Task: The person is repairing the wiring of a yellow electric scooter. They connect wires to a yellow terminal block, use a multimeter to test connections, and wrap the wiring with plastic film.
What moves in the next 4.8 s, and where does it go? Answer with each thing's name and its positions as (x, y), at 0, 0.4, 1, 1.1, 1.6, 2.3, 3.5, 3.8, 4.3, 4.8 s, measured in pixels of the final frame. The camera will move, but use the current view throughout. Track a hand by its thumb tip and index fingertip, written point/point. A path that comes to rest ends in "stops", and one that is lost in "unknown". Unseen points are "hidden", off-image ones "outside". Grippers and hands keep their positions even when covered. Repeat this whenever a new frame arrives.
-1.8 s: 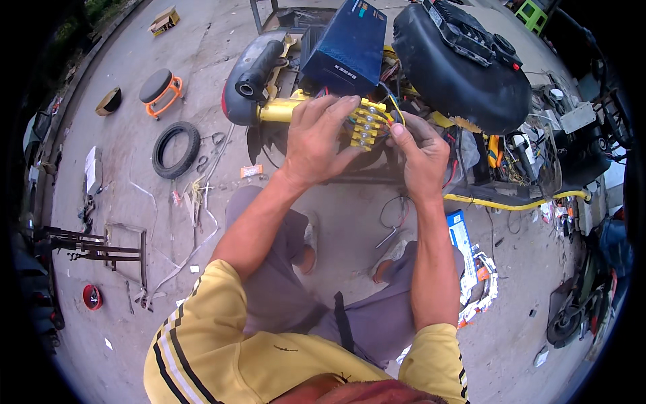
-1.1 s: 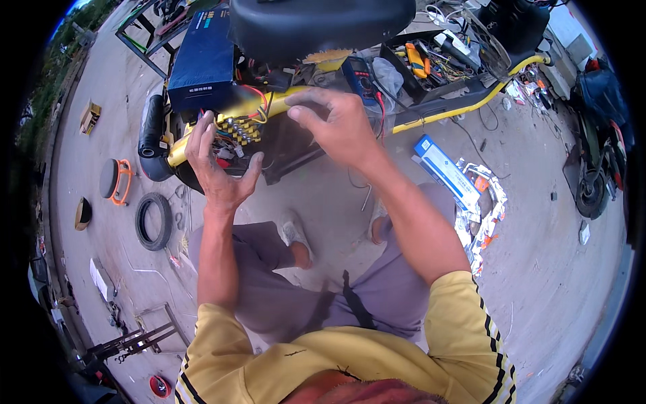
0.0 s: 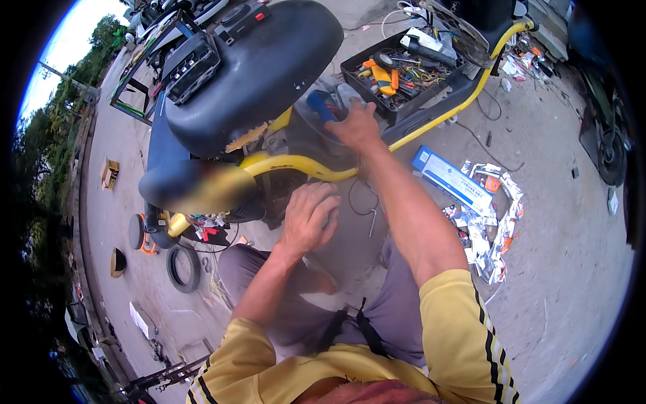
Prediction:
blue multimeter: (324, 106) (320, 114) (341, 83) (344, 82) (312, 105) (329, 108) (351, 110) (358, 109) (378, 95) (390, 94)
left hand: (331, 210)/(337, 198) (332, 215)/(338, 202) (341, 191)/(333, 165) (344, 182)/(332, 154) (338, 141)/(327, 122) (345, 119)/(315, 103) (338, 126)/(333, 109) (351, 146)/(348, 140) (340, 124)/(335, 105) (364, 123)/(359, 103)
right hand: (326, 128)/(352, 98) (327, 145)/(342, 106) (342, 95)/(349, 105) (347, 90)/(353, 101) (317, 143)/(323, 115) (370, 117)/(379, 104) (353, 133)/(372, 98) (360, 124)/(380, 104) (376, 106)/(380, 101) (389, 98)/(394, 99)

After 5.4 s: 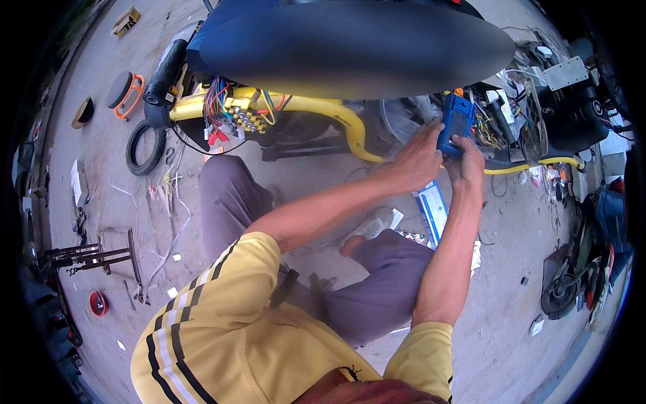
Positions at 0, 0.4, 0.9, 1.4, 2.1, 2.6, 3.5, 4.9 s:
blue multimeter: (455, 124) (438, 125) (398, 106) (406, 92) (406, 96) (408, 101) stops
blue cardboard box: (205, 45) (205, 45) (205, 45) (205, 45) (205, 45) (205, 45) (205, 45) (236, 21)
left hand: (439, 153)/(436, 123) (409, 149)/(404, 128) (406, 129)/(389, 110) (410, 123)/(403, 102) (416, 139)/(420, 123) (429, 184)/(428, 152) (373, 226)/(387, 188) (233, 19)/(228, 31)
right hand: (455, 136)/(452, 131) (434, 132)/(447, 125) (407, 116)/(415, 102) (416, 118)/(419, 109) (418, 124)/(420, 122) (445, 118)/(421, 111) (423, 126)/(393, 118) (350, 131)/(357, 111)

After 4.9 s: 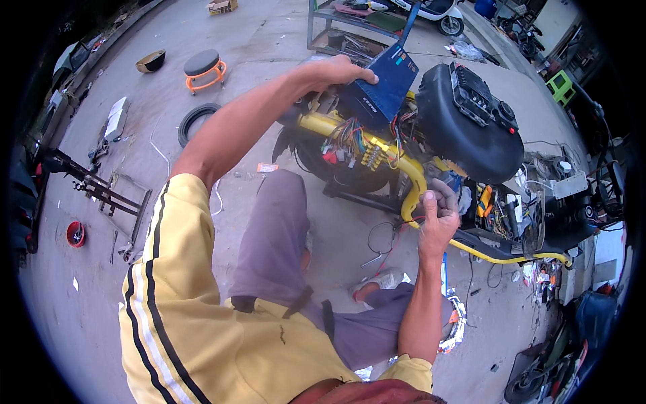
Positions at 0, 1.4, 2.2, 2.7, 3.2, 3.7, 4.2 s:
blue cardboard box: (384, 84) (297, 46) (354, 56) (387, 88) (393, 82) (384, 74) (394, 78)
left hand: (375, 78)/(359, 81) (256, 31)/(272, 41) (328, 45)/(334, 55) (363, 84)/(361, 86) (398, 121)/(375, 69) (373, 88)/(363, 55) (396, 106)/(382, 64)
right hand: (427, 192)/(432, 181) (364, 94)/(409, 88) (392, 109)/(419, 99) (423, 171)/(449, 151) (426, 187)/(446, 168) (433, 194)/(447, 180) (425, 196)/(439, 183)

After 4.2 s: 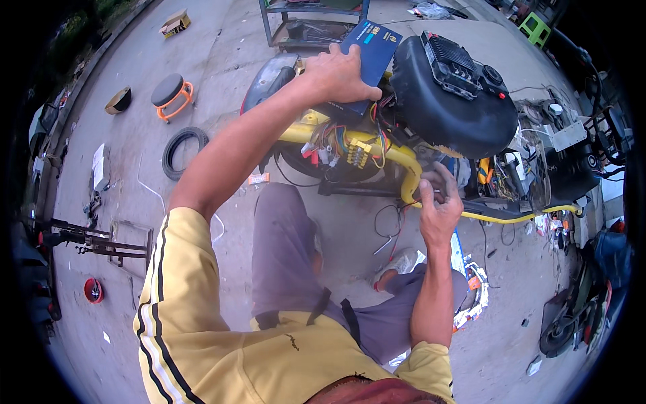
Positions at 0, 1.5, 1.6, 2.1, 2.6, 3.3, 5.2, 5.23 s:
blue cardboard box: (363, 63) (360, 86) stops
left hand: (372, 93)/(347, 51) (361, 246)/(369, 238) (364, 250)/(370, 243) (354, 244)/(362, 239) (350, 253)/(360, 246) (332, 264)/(337, 259) (341, 248)/(347, 243) (341, 248)/(348, 243)
right hand: (423, 182)/(434, 165) (418, 194)/(418, 189) (416, 194)/(417, 189) (398, 200)/(401, 189) (397, 214)/(397, 204) (409, 231)/(412, 229) (343, 262)/(347, 246) (342, 261)/(346, 245)

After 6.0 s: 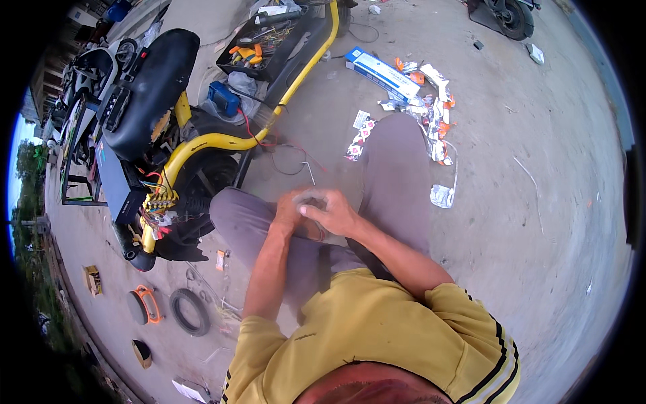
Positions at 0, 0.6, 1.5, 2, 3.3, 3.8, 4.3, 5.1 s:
left hand: (312, 204)/(316, 194) (297, 136)/(294, 131) (268, 88)/(263, 79) (256, 57)/(243, 49) (267, 36)/(262, 27) (259, 35)/(256, 24) (282, 19)/(261, 8) (279, 22)/(267, 9)
right hand: (303, 209)/(297, 201) (282, 62)/(289, 56) (275, 74)/(284, 69) (280, 72)/(287, 66) (272, 76)/(292, 67) stops

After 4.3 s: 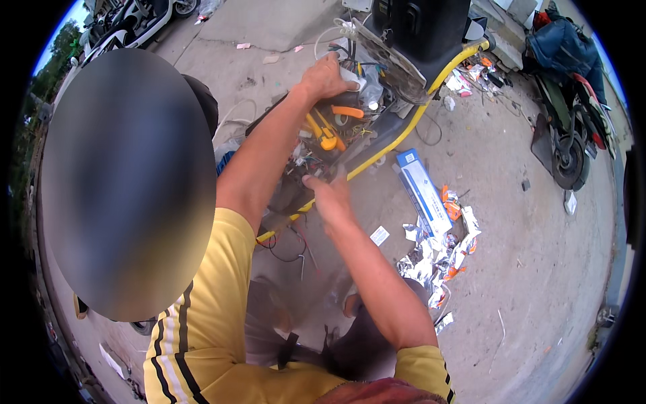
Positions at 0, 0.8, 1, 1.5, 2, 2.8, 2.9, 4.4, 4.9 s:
black tool tray: (318, 137) (320, 137) (322, 136) (325, 132) (332, 134) (325, 136) (325, 135) (363, 145) (357, 152)
white box with wires: (348, 79) (344, 82) (343, 84) (324, 67) (344, 77) (338, 86) stops
left hand: (354, 90)/(336, 55) (349, 86)/(342, 57) (348, 83)/(336, 52) (315, 61)/(310, 56) (349, 64)/(335, 51) (313, 100)/(316, 80) (320, 92)/(322, 71) (293, 233)/(290, 209) (310, 233)/(306, 207)
right hand: (304, 177)/(339, 166) (304, 176)/(335, 166) (304, 178)/(335, 164) (302, 175)/(334, 166) (309, 173)/(342, 166) (307, 175)/(339, 164) (307, 177)/(337, 164) (402, 191)/(403, 185) (391, 200)/(392, 180)

